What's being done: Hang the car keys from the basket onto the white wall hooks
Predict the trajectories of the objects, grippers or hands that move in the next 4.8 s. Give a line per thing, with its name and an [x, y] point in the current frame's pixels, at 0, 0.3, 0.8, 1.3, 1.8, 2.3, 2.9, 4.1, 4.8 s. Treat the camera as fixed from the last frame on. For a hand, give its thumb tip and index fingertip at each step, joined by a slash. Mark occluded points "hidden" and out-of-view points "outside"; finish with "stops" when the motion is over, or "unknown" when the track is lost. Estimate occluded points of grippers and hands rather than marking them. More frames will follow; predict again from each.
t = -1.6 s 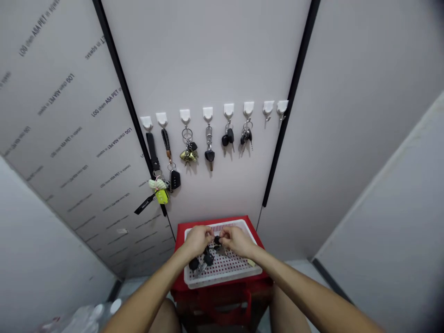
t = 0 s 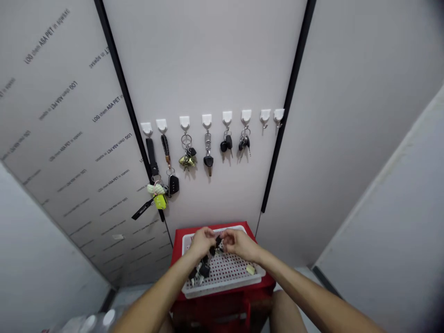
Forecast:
bunch of black and silver keys: [217, 244] [218, 234] [255, 166] [262, 138] stops
ring of black-headed keys: [205, 269] [205, 269] [205, 269] [205, 269] [203, 267] [210, 246] [273, 143] [275, 135] [275, 135]
left hand: [214, 245]/[215, 238] [217, 228]/[219, 217] [251, 171]/[254, 161] [246, 176]/[250, 168] [198, 266]/[205, 255] [206, 245]/[206, 243] [262, 166]/[267, 148] [202, 155]/[166, 115] [164, 164]/[145, 154]
right hand: [227, 249]/[219, 243] [224, 232]/[219, 231] [259, 157]/[257, 162] [269, 125]/[266, 133] [226, 242]/[223, 243] [217, 240]/[216, 247] [275, 134]/[274, 139] [209, 154]/[225, 110] [190, 164]/[194, 150]

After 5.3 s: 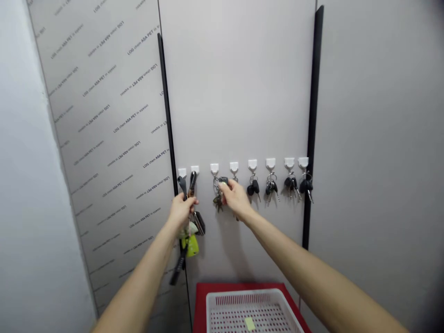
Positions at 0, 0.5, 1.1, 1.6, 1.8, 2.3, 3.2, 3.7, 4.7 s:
neon green charm keychain with black strap: [187, 231] [157, 215] [162, 195] [181, 213] [177, 219] [197, 244] outside stops
black car fob with braided strap: [196, 211] [173, 196] [176, 179] [195, 191] [191, 197] [212, 219] [239, 303] stops
key bunch with gold charm: [219, 192] [212, 188] [217, 179] [211, 178] [219, 185] [233, 169] [281, 328] [281, 328] hidden
black key with metal clip: [236, 179] [236, 179] [236, 179] [236, 179] [236, 179] [236, 179] [236, 179] [245, 185] hidden
pair of black keys on ring: [253, 187] [253, 187] [253, 187] [253, 187] [253, 187] [253, 187] [253, 187] [261, 175] hidden
left hand: [196, 197]/[193, 198] [183, 178]/[178, 179] [180, 160]/[178, 162] [198, 166]/[195, 164] [191, 171]/[187, 169] [209, 190]/[205, 186] [252, 224]/[244, 209] [242, 177]/[244, 183] [278, 198]/[271, 193]
right hand: [219, 184]/[219, 190] [214, 175]/[215, 178] [220, 164]/[220, 168] [217, 162]/[216, 167] [218, 168]/[217, 171] [241, 160]/[239, 153] [265, 209]/[261, 202] [262, 173]/[259, 179] [297, 188]/[299, 179]

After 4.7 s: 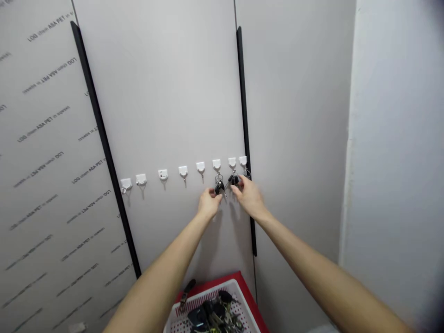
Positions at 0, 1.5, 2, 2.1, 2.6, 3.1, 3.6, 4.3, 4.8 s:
right hand: [234, 185]/[238, 177] [245, 181]/[250, 172] unknown

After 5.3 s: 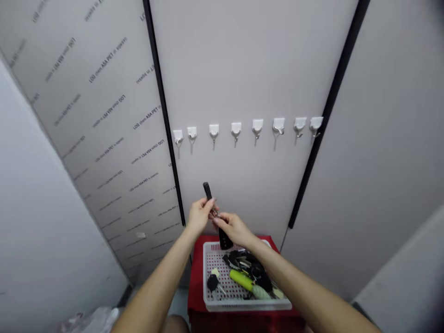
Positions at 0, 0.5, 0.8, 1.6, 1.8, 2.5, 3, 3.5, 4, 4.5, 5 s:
neon green charm keychain with black strap: [246, 282] [246, 282] [246, 282] [246, 282] [243, 279] [228, 238] [216, 215] [206, 218] [231, 246] [207, 215] [190, 183]
black car fob with braided strap: [220, 225] [186, 179] [185, 182] [183, 176] stops
left hand: [215, 199]/[217, 201] [178, 151]/[180, 159] [179, 152]/[178, 162] [191, 192]/[186, 182] [221, 256]/[224, 246] [224, 246]/[226, 239] [208, 223]/[208, 215] [191, 219]/[190, 211] [228, 230]/[232, 225] [211, 193]/[212, 194] [198, 157]/[198, 162]
right hand: [213, 219]/[214, 227] [178, 161]/[180, 176] [177, 160]/[181, 173] [209, 208]/[207, 211] [244, 280]/[246, 276] [240, 252]/[233, 240] [230, 227]/[230, 235] [232, 238]/[229, 231] [226, 219]/[222, 217] [202, 181]/[202, 175] [189, 141]/[194, 135]

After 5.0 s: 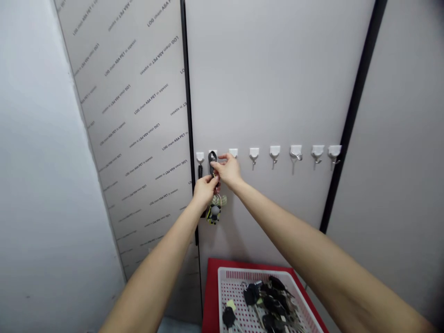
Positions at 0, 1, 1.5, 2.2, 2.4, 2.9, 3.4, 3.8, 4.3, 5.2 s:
neon green charm keychain with black strap: [215, 203] [219, 213] stops
black key with metal clip: hidden hidden hidden [246, 247] [238, 211] [234, 184] stops
pair of black keys on ring: hidden hidden hidden hidden hidden hidden hidden hidden [258, 265] [248, 176]
left hand: [221, 179]/[220, 183] [220, 278]/[226, 262] [228, 277]/[235, 265] [247, 237]/[249, 242] [242, 203]/[243, 207] [234, 176]/[236, 179] [250, 265]/[252, 257] [256, 303]/[256, 287] [257, 268]/[261, 266] [254, 184]/[252, 173]
right hand: [212, 164]/[216, 159] [266, 298]/[263, 295] [264, 296]/[260, 296] [246, 228]/[244, 225] [241, 196]/[241, 190] [236, 170]/[237, 169] [268, 266]/[263, 263] [272, 293]/[267, 287] [258, 252]/[260, 257] [258, 165]/[255, 167]

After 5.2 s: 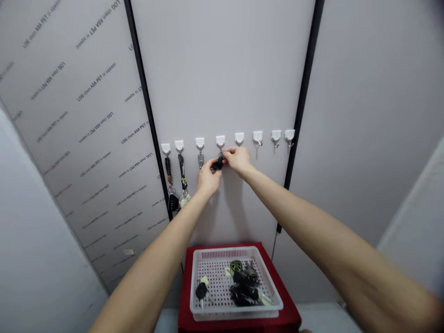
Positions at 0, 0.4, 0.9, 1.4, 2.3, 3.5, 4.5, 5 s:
key bunch with gold charm: [240, 269] [240, 269] [240, 269] [237, 257] [233, 236] [244, 171] [240, 168] [240, 168]
left hand: [219, 171]/[218, 160] [224, 248]/[226, 234] [229, 283]/[234, 284] [221, 282]/[228, 277] [228, 238]/[231, 242] [239, 173]/[242, 163] [223, 265]/[227, 262] [235, 236]/[234, 231]
right hand: [224, 152]/[221, 154] [240, 245]/[235, 243] [253, 277]/[247, 278] unknown

